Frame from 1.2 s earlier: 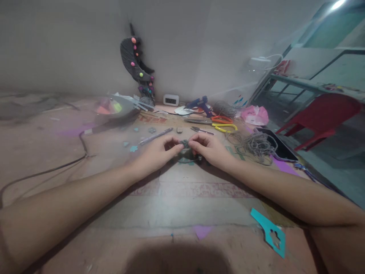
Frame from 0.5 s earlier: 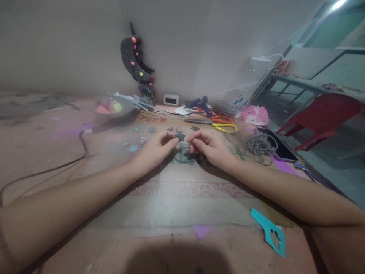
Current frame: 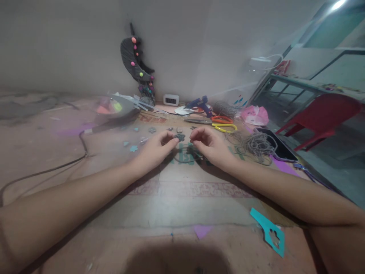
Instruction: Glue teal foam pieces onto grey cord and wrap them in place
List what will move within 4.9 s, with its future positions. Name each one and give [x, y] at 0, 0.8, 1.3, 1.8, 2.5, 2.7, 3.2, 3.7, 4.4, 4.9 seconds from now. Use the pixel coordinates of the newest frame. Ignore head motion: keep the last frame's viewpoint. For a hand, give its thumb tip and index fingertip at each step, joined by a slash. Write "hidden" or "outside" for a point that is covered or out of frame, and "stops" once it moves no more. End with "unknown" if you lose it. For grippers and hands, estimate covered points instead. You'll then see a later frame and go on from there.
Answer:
left hand: [179, 139]/[176, 144] [180, 140]/[176, 144] [180, 140]/[176, 144] [180, 140]/[177, 144] [180, 141]/[178, 144] [180, 144]/[179, 143] [177, 145]/[179, 143] [177, 143]/[177, 141] [182, 141]/[178, 143] [184, 143]/[184, 145]
right hand: [193, 144]/[192, 138] [197, 144]/[193, 141] [193, 142]/[189, 139] [190, 144]/[187, 138] [191, 143]/[190, 137] [190, 144]/[188, 137] [191, 140]/[190, 142] [192, 143]/[189, 137] [187, 144]/[183, 140] [187, 143]/[189, 145]

